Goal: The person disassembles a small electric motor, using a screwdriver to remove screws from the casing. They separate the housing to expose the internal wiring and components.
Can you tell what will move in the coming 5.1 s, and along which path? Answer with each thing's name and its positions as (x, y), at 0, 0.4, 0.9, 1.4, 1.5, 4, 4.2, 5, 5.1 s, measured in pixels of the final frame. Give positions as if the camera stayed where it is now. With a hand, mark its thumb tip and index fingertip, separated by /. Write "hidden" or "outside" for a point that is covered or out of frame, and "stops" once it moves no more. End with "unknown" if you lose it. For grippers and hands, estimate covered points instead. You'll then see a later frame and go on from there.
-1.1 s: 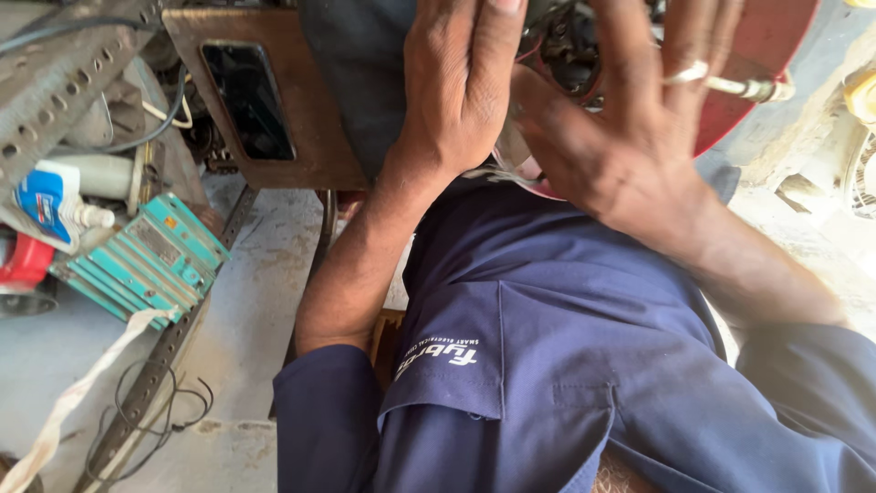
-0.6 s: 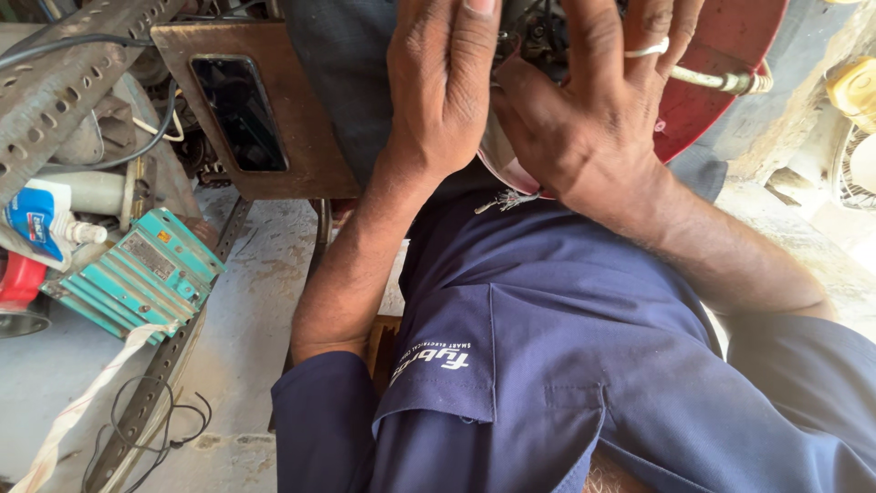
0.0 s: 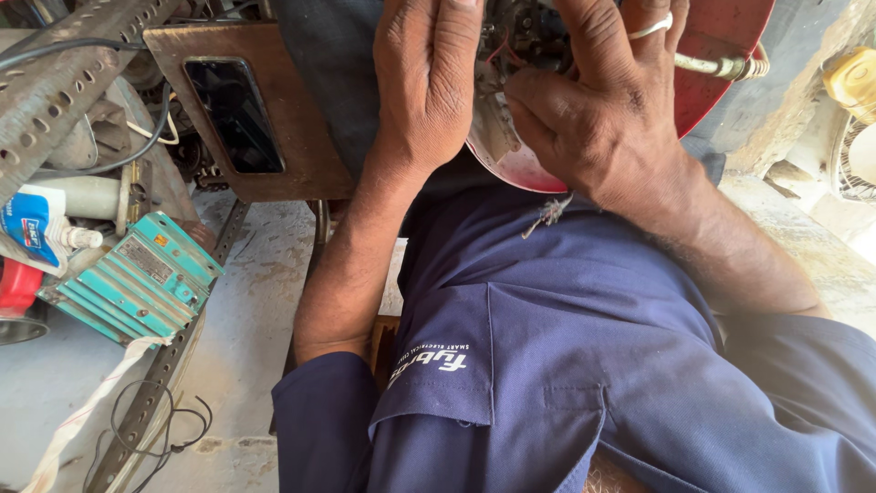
red motor housing with wiring and cord: (602, 48) (571, 64) (530, 72) (530, 73) (522, 75) hidden hidden (461, 9) outside
left hand: outside outside/(420, 13) (429, 25)/outside unknown
right hand: (539, 116)/(523, 92) (562, 117)/(544, 89) (567, 90)/(557, 57) (553, 73)/(548, 44) (554, 73)/(552, 52) unknown

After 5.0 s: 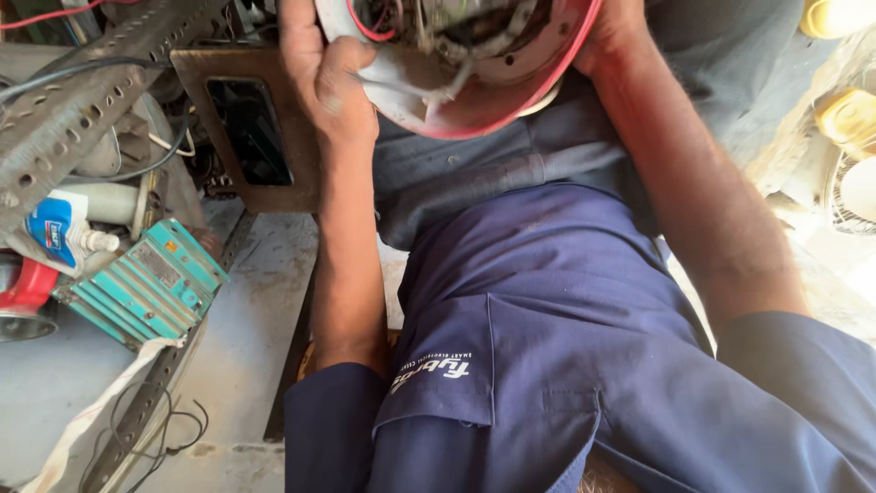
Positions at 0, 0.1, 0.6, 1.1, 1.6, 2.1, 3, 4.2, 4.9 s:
red motor housing with wiring and cord: (458, 48) (458, 29) (534, 43) (537, 36) (514, 36) (496, 31) (532, 28) (552, 42) (552, 66)
left hand: (364, 40)/outside (357, 43)/outside (430, 101)/outside (469, 49)/outside (469, 19)/outside (454, 15)/outside outside (444, 75)/outside (431, 105)/(439, 20)

